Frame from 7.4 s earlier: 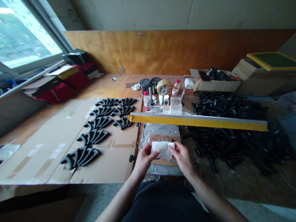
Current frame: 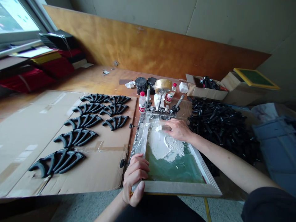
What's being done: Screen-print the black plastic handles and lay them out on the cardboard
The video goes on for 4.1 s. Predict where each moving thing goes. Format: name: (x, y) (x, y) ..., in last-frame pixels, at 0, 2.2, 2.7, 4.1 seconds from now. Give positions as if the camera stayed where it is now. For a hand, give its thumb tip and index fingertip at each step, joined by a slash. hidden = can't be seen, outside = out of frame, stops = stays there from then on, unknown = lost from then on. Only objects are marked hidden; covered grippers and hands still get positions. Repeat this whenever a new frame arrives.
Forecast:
ink-covered squeegee: (163, 128) (171, 120) (171, 119) (157, 155)
right hand: (166, 132)/(165, 128) (176, 126)/(178, 121) (176, 124)/(177, 120) (163, 159)/(161, 159)

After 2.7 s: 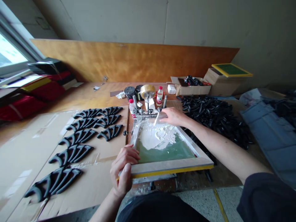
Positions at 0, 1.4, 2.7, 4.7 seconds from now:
yellow-edged screen printing frame: (163, 145) (159, 151) (159, 151) (169, 119)
ink-covered squeegee: (158, 117) (149, 154) (151, 157) (152, 108)
left hand: (128, 163)/(136, 167) (134, 168)/(138, 162) (137, 168)/(136, 169) unknown
right hand: (161, 120)/(162, 116) (155, 155)/(153, 156) (156, 156)/(152, 158) (172, 143)/(172, 138)

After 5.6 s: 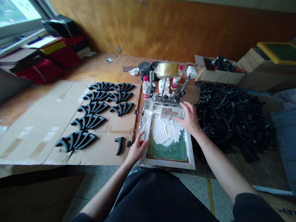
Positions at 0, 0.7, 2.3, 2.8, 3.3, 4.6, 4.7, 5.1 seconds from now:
yellow-edged screen printing frame: (168, 137) (166, 136) (191, 108) (191, 108) (171, 136) (170, 136) (174, 133) (189, 105)
ink-covered squeegee: (168, 113) (165, 137) (171, 92) (171, 92) (171, 92) (167, 110) (169, 91) (169, 91)
black plastic handle: hidden hidden (184, 127) (163, 135) hidden hidden hidden (163, 134)
right hand: (179, 116)/(182, 107) (168, 138)/(166, 139) (188, 129)/(186, 126) (170, 135)/(164, 132) (192, 118)/(188, 114) (173, 109)/(172, 101) (189, 102)/(188, 99) (167, 134)/(169, 133)

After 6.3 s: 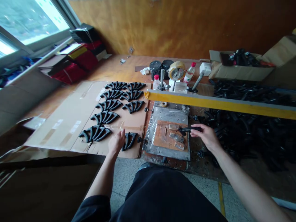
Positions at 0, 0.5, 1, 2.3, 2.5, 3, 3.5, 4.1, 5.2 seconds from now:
yellow-edged screen printing frame: (201, 102) (205, 105) (177, 133) (180, 134) (190, 124) (203, 102) (203, 102) (203, 102) (177, 134)
ink-covered squeegee: (180, 88) (180, 88) (177, 112) (176, 109) (180, 88) (180, 88) (180, 88) (180, 88) (174, 138)
black plastic handle: (187, 129) (174, 132) hidden hidden hidden (165, 136) (115, 145) (117, 142) (117, 142)
left hand: (125, 130)/(125, 136) (149, 97)/(161, 100) (157, 136)/(155, 128) (155, 130)/(155, 125) (148, 111)/(157, 112) (167, 135)/(171, 139) (121, 143)/(121, 149) (143, 104)/(148, 103) (157, 137)/(156, 131)
right hand: (191, 130)/(191, 127) (180, 133)/(183, 133) (185, 115)/(189, 104) (181, 109)/(180, 99) (206, 101)/(204, 101) (170, 136)/(171, 137) (206, 132)/(202, 132) (177, 134)/(170, 130) (179, 138)/(175, 140)

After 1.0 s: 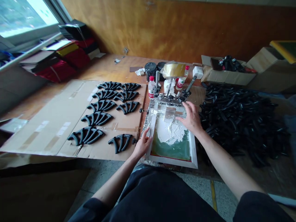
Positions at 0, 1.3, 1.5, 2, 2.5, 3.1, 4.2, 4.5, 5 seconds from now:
yellow-edged screen printing frame: (171, 134) (174, 134) (183, 125) (195, 104) (195, 104) (195, 104) (171, 135) (172, 134) (182, 127)
ink-covered squeegee: (171, 113) (170, 110) (174, 90) (174, 90) (174, 90) (174, 90) (169, 138) (167, 140) (173, 90)
black plastic handle: hidden hidden hidden (160, 137) (108, 147) (110, 144) stops
left hand: (152, 137)/(149, 129) (150, 131)/(150, 126) (143, 112)/(152, 114) (162, 135)/(165, 140) (115, 146)/(115, 152) (138, 105)/(143, 104) (152, 138)/(150, 132) (152, 138)/(151, 132) (143, 114)/(152, 115)
right hand: (179, 116)/(183, 105) (175, 110)/(174, 100) (199, 103)/(196, 102) (165, 137)/(165, 138) (199, 132)/(195, 132) (172, 135)/(165, 130) (173, 138)/(170, 140) (171, 139)/(167, 139) (203, 99)/(200, 98)

